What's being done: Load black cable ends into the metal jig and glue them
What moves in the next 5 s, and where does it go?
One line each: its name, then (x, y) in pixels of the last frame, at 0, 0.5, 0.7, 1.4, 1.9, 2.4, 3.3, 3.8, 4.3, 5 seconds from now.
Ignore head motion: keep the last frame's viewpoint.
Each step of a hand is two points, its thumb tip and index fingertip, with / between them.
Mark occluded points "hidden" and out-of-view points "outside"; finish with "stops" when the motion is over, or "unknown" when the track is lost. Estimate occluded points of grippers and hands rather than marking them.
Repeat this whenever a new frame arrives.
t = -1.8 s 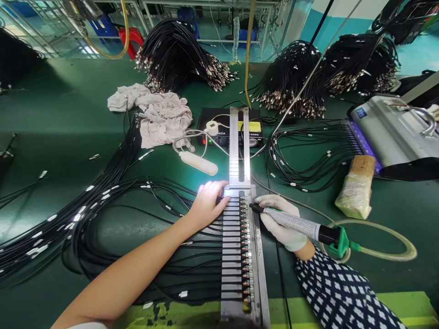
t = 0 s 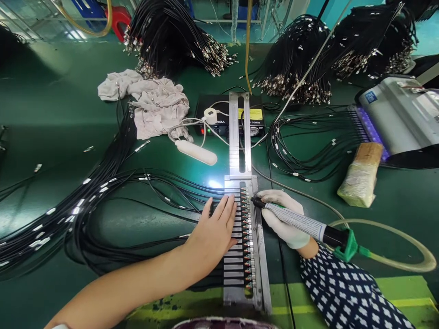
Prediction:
glue dispensing syringe with white label and green cap: (307, 225) (308, 227) (308, 226) (307, 225) (306, 241) (309, 241) (309, 242) (311, 240) (312, 245) (313, 246)
right hand: (264, 207)/(263, 204) (264, 209)/(263, 206) (264, 209)/(262, 205) (264, 207)/(262, 202) (261, 219)/(261, 214) (262, 218)/(260, 214) (262, 219)/(262, 214) (264, 220)/(263, 216) stops

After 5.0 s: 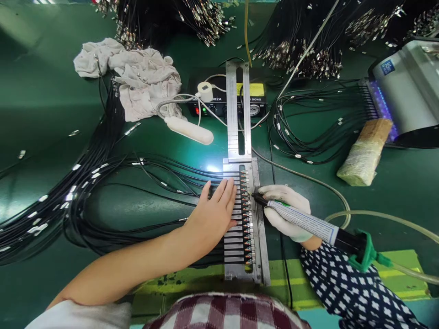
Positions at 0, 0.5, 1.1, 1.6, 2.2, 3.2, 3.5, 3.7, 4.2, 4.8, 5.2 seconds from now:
glue dispensing syringe with white label and green cap: (316, 226) (315, 225) (320, 230) (317, 235) (318, 237) (317, 234) (329, 249) (321, 247) stops
right hand: (265, 206)/(264, 200) (264, 204)/(264, 199) (267, 207)/(267, 200) (264, 211)/(263, 205) (266, 212)/(264, 207) (265, 210)/(264, 205) (269, 218)/(269, 210) (266, 221)/(266, 214) (264, 218)/(264, 211) stops

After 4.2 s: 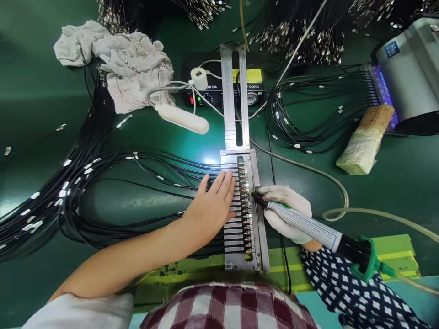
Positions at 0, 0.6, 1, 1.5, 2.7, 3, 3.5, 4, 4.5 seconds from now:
glue dispensing syringe with white label and green cap: (319, 231) (321, 233) (319, 231) (329, 243) (324, 240) (324, 239) (323, 238) (331, 254) (324, 248)
right hand: (263, 208)/(264, 201) (265, 210)/(264, 203) (264, 207)/(265, 202) (269, 216)/(269, 207) (267, 215)/(266, 209) (267, 215)/(265, 209) (266, 214)/(265, 207) (269, 222)/(269, 213) (267, 221)/(266, 214)

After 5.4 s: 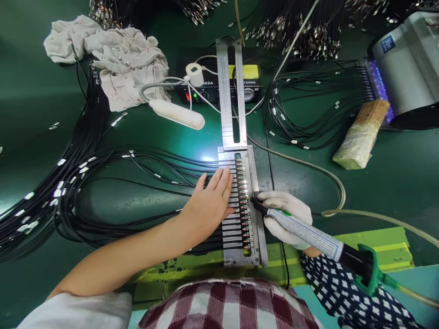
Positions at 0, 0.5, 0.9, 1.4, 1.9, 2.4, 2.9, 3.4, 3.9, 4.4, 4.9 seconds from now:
glue dispensing syringe with white label and green cap: (320, 240) (323, 249) (325, 249) (326, 250) (324, 246) (334, 263) (325, 261) (328, 264) (328, 261) (327, 261) (328, 272)
right hand: (264, 216)/(263, 208) (265, 224)/(264, 215) (266, 223)/(265, 215) (266, 225)/(265, 216) (266, 222)/(265, 214) (269, 232)/(268, 221) (266, 231)/(265, 222) (268, 232)/(266, 225) (269, 230)/(266, 224) (268, 230)/(267, 221) (267, 236)/(265, 229)

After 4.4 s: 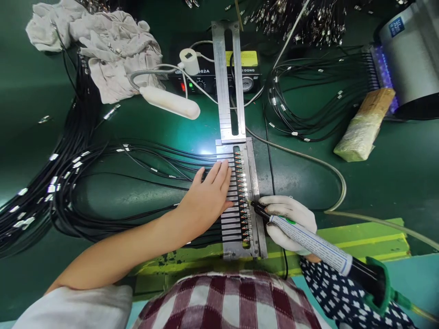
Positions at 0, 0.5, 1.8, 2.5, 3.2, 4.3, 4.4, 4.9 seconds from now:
glue dispensing syringe with white label and green cap: (327, 252) (328, 263) (328, 262) (331, 272) (334, 274) (339, 287) (334, 285) (334, 284)
right hand: (268, 223)/(267, 214) (266, 229)/(264, 222) (267, 229)/(264, 221) (268, 237)/(266, 228) (269, 239)/(268, 230) (272, 246)/(269, 238) stops

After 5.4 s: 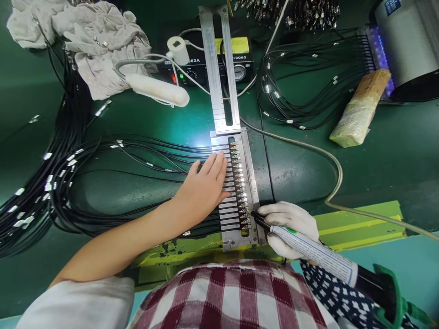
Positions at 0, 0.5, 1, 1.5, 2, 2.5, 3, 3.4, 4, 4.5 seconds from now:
glue dispensing syringe with white label and green cap: (331, 262) (329, 260) (331, 263) (331, 273) (331, 271) (333, 273) (334, 274) (334, 274) (333, 273) (335, 285)
right hand: (267, 231)/(265, 225) (267, 230)/(264, 222) (268, 230)/(266, 222) (268, 237)/(264, 229) (268, 237)/(265, 227) (269, 239)/(266, 230) (269, 240)/(267, 232) (269, 240)/(267, 232) (269, 238)/(266, 229) (270, 245)/(266, 237)

